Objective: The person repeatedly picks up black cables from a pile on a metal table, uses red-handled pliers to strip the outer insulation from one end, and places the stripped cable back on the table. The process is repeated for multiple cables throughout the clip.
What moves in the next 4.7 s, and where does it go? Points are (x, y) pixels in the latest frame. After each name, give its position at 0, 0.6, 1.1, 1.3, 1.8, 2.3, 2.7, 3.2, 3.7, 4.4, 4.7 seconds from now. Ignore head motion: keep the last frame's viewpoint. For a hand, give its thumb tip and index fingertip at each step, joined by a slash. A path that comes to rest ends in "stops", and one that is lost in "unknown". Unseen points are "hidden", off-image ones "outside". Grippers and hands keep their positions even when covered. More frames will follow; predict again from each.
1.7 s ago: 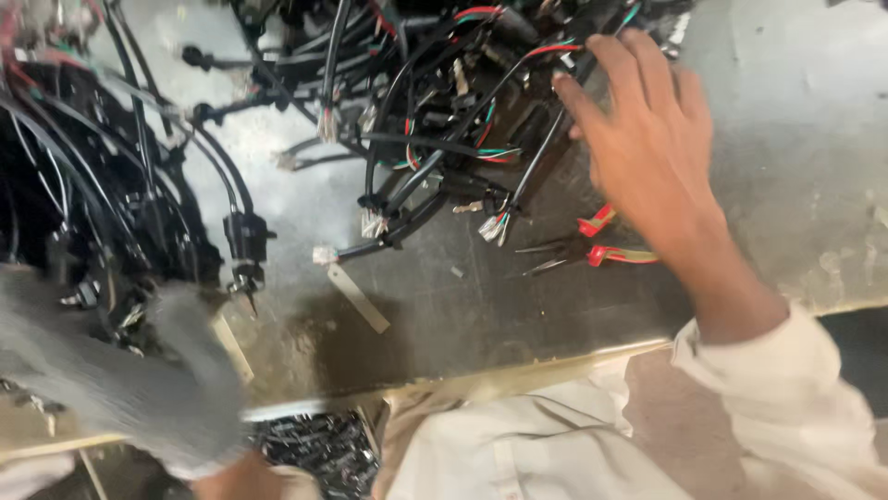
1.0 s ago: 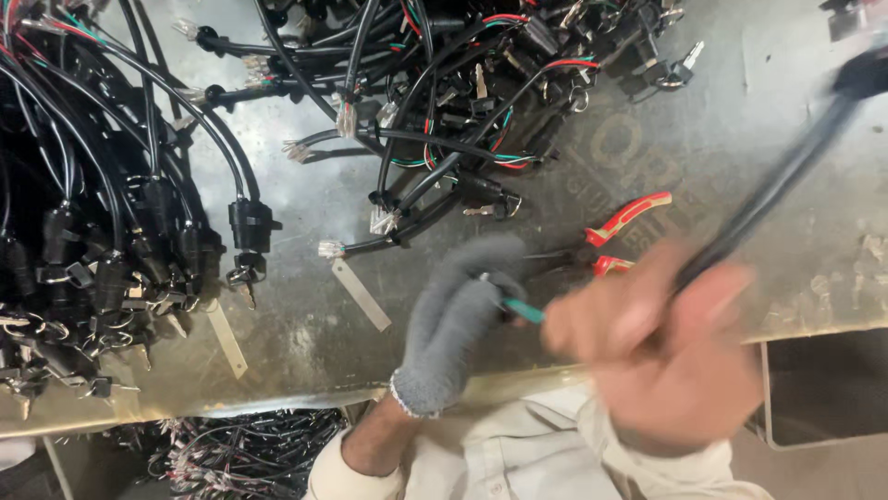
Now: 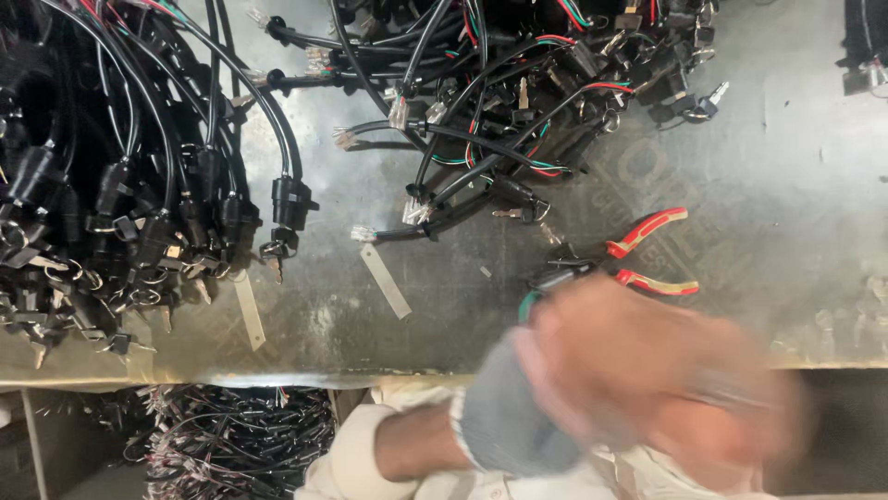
red-handled pliers: (616, 262) (616, 262) (616, 262) (616, 262) (616, 262) (616, 262) (616, 262) (616, 262) (669, 258) (563, 311) (552, 317)
black cable with key switch: (562, 285) (511, 180) (424, 307) (367, 318) (362, 301) (396, 259) (399, 362) (427, 182) (546, 184) (579, 226) (543, 200)
left hand: (629, 441)/(618, 399) (495, 264)/(497, 247) (493, 311)/(489, 277) (500, 321)/(471, 271) (498, 319)/(494, 277) (528, 350)/(527, 304) (518, 402)/(524, 366) (476, 307)/(485, 261) (523, 336)/(523, 301) (524, 370)/(499, 268) (520, 347)/(498, 280)
right hand: (686, 404)/(626, 359) (633, 232)/(581, 193) (513, 316)/(515, 262) (525, 309)/(515, 274) (513, 321)/(514, 288) (519, 330)/(505, 320) (512, 393)/(488, 366) (503, 360)/(545, 277) (649, 285)/(651, 258) (532, 315)/(541, 278) (528, 328)/(530, 292)

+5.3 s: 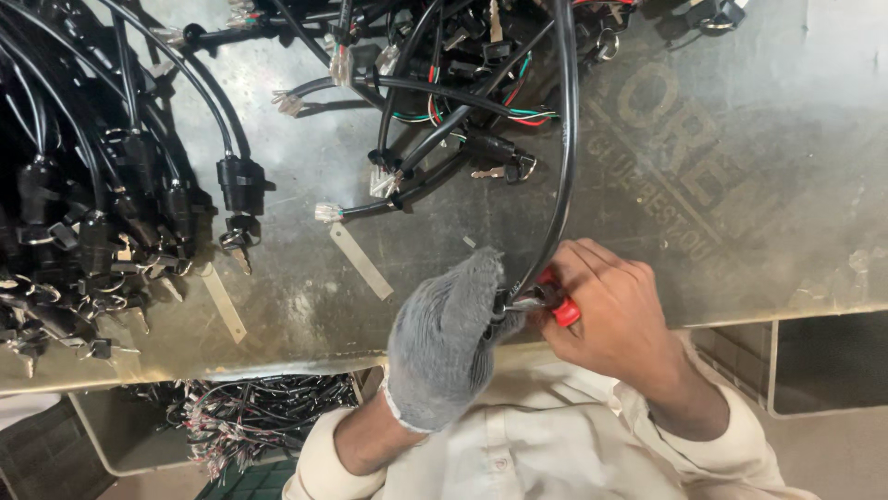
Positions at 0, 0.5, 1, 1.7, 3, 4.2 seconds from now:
red-handled pliers: (556, 301) (575, 298) (557, 297) (534, 296) (605, 186) (605, 186)
black cable with key switch: (569, 153) (640, 265) (577, 158) (572, 151) (20, 26) hidden
black cable with key switch: (451, 94) (451, 94) (451, 94) (451, 94) (468, 39) (419, 288)
left hand: (502, 324)/(491, 262) (527, 382)/(537, 275) (525, 324)/(494, 251) (498, 313)/(473, 247) (427, 245)/(378, 184) (434, 303)/(457, 257)
right hand: (539, 307)/(551, 275) (566, 294)/(570, 277) (529, 293)/(547, 259) (525, 298)/(535, 270) (529, 69)/(542, 72) (477, 318)/(476, 285)

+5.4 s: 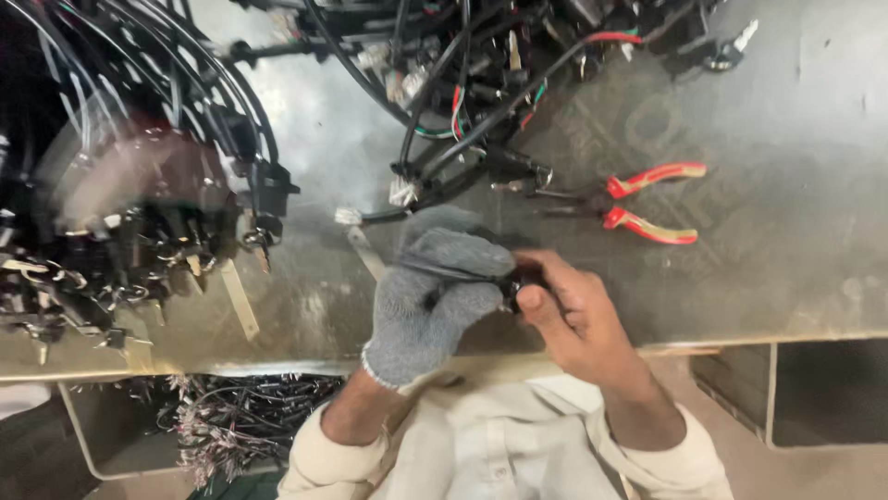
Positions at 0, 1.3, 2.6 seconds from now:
red-handled pliers: (613, 203) (613, 203) (678, 244)
black cable with key switch: (409, 267) (356, 247) (615, 158)
left hand: (491, 294)/(495, 264) (516, 326)/(526, 277) (500, 315)/(517, 279)
right hand: (522, 292)/(500, 266) (514, 321)/(521, 317) (614, 256)/(617, 232)

